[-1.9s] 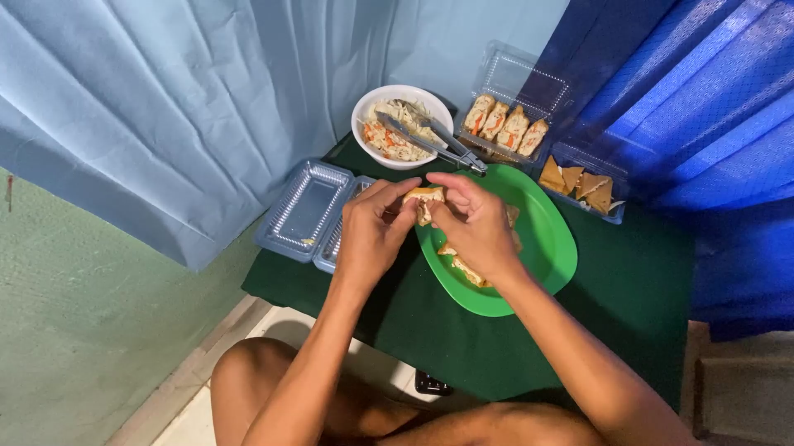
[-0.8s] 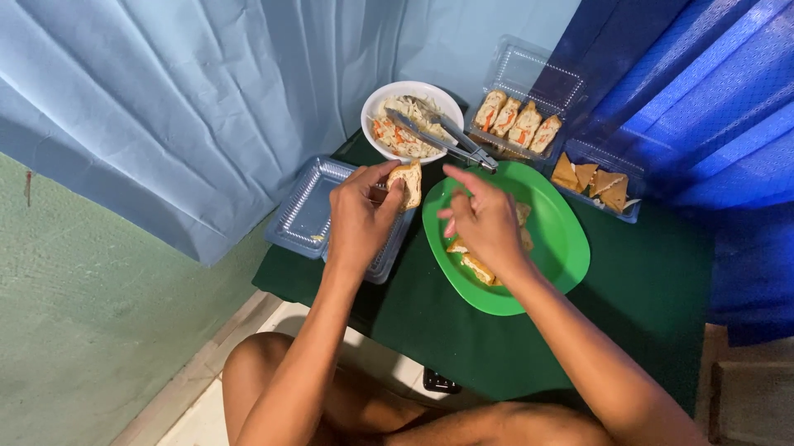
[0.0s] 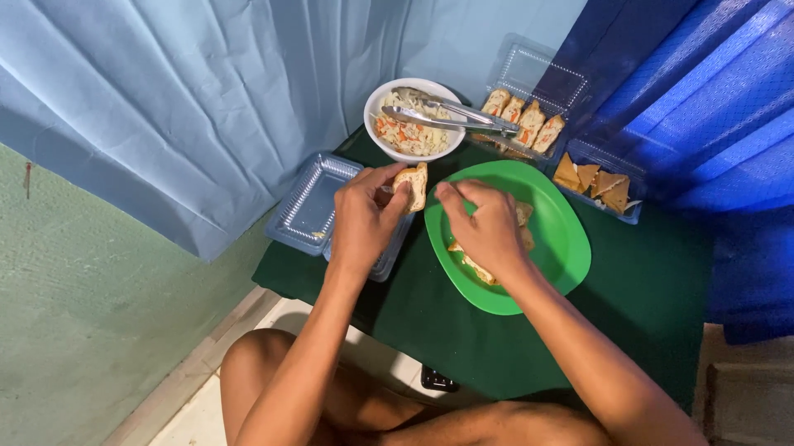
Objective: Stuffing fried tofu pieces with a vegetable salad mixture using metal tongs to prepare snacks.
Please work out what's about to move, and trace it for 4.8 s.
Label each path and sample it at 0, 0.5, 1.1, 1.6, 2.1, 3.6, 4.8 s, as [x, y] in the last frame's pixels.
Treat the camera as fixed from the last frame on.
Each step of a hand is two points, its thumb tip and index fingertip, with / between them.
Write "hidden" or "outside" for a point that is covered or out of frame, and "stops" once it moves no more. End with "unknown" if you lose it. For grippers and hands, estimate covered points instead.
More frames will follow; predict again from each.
fried tofu piece: [413, 187] [428, 196] [427, 202] [428, 197] [425, 195] [427, 204] [436, 202]
left hand: [404, 188]/[401, 167] [417, 198]/[420, 176] [426, 205]/[428, 186] [420, 195]/[421, 179] [418, 198]/[424, 175] [419, 204]/[426, 187] [427, 194]/[430, 185]
right hand: [444, 192]/[437, 199] [437, 203]/[438, 191] [438, 200]/[434, 188] [441, 200]/[437, 186] [431, 212]/[430, 177] [439, 195]/[432, 180] [438, 193]/[439, 180]

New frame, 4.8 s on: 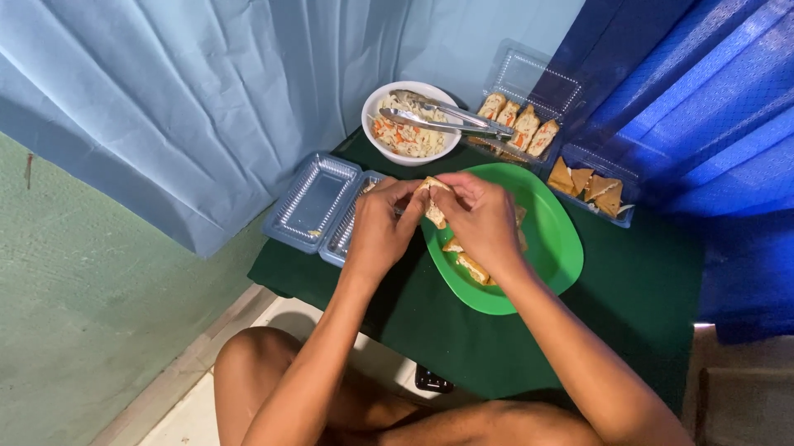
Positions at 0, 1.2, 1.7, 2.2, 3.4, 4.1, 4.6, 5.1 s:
fried tofu piece: [433, 202] [428, 200] [427, 204] [429, 204] [404, 186] [408, 190] [380, 160] [375, 143]
left hand: [424, 194]/[427, 186] [408, 198]/[412, 198] [415, 208]/[423, 193] [415, 210]/[424, 192] [424, 206]/[403, 160] [430, 213]/[411, 165] [403, 180]/[377, 139] [379, 145]/[370, 118]
right hand: [435, 194]/[436, 180] [437, 198]/[437, 184] [439, 197]/[438, 191] [445, 198]/[442, 192] [434, 207]/[428, 203] [432, 196]/[422, 186] [469, 142]/[468, 115] [481, 147]/[476, 118]

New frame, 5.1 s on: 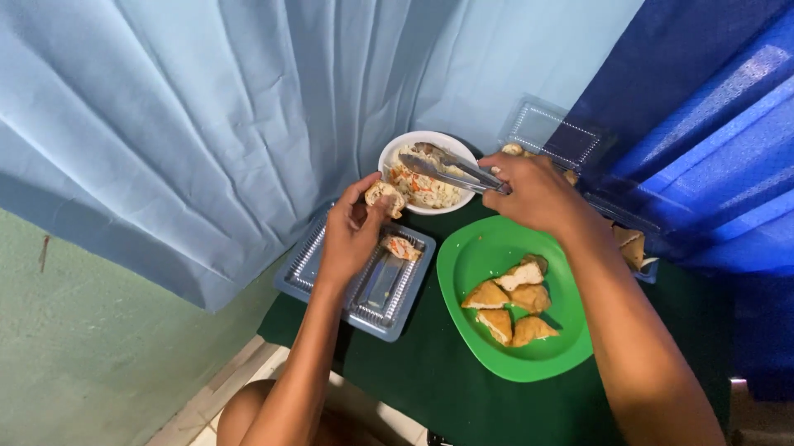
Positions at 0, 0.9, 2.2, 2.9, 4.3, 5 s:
fried tofu piece: [385, 197] [366, 195] [376, 199] stops
metal tongs: [457, 172] [469, 142] [487, 139] [458, 159] [472, 149] [489, 138]
left hand: [389, 200]/[378, 172] [369, 200]/[359, 169] [373, 204]/[370, 173] stops
right hand: [490, 199]/[483, 170] [473, 126]/[480, 129] [482, 131]/[502, 131] [451, 152]/[464, 151] [463, 150]/[482, 133] [496, 128]/[511, 122]

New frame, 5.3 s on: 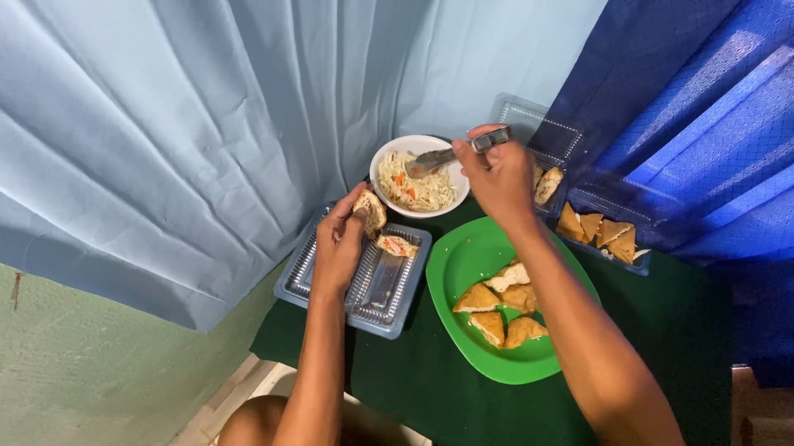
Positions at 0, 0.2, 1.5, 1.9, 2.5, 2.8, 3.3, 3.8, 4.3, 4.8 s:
metal tongs: [457, 151] [483, 145] [455, 172] [454, 176] [481, 148] [451, 172] [455, 175] [446, 168] [465, 157] [475, 155]
left hand: [363, 214]/[364, 186] [364, 213]/[365, 184] [366, 214]/[370, 186] [366, 213]/[369, 185] [367, 213]/[369, 184] [365, 213]/[367, 186] [381, 219]/[357, 184] [386, 227]/[345, 182] [384, 217]/[344, 180] [387, 215]/[345, 175]
right hand: [457, 147]/[467, 142] [484, 136]/[499, 128] [467, 151]/[471, 178] [473, 159]/[469, 180] [492, 140]/[502, 137] [456, 177]/[460, 156] [457, 180]/[462, 164] [449, 176]/[454, 156] [471, 156]/[478, 147] [481, 155]/[489, 146]

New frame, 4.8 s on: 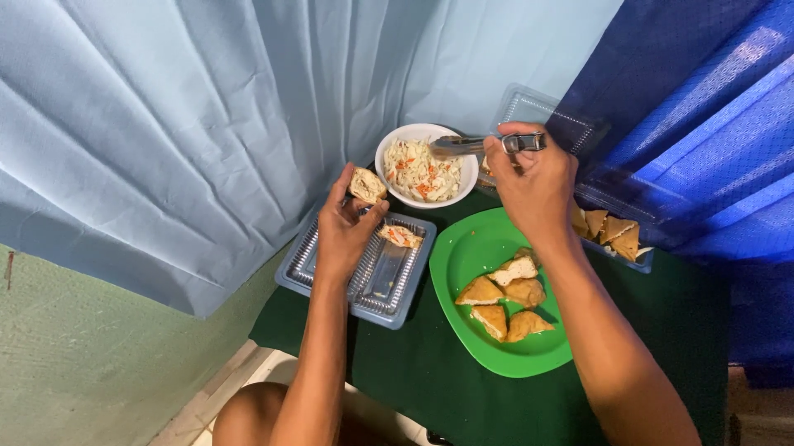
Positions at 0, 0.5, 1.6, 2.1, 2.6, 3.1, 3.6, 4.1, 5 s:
metal tongs: [485, 145] [479, 141] [460, 157] [476, 149] [451, 160] [443, 168] [462, 156] [448, 164] [453, 155]
right hand: [491, 146]/[499, 137] [490, 140]/[495, 131] [475, 153]/[481, 146] [474, 157]/[477, 148] [462, 164]/[467, 153] [453, 164]/[459, 149] [469, 158]/[476, 144] [456, 172]/[459, 152] [475, 136]/[475, 132]

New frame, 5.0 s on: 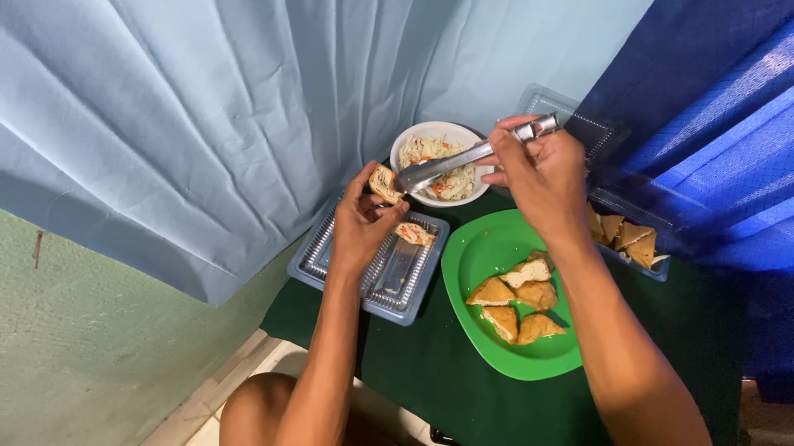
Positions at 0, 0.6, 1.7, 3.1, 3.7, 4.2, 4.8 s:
metal tongs: [475, 152] [466, 137] [468, 156] [454, 163] [489, 140] [505, 148] [512, 140]
right hand: [499, 134]/[499, 130] [487, 120]/[490, 112] [478, 149]/[486, 134] [467, 156]/[473, 143] [514, 131]/[518, 121] [518, 141]/[529, 132] [536, 131]/[540, 123]

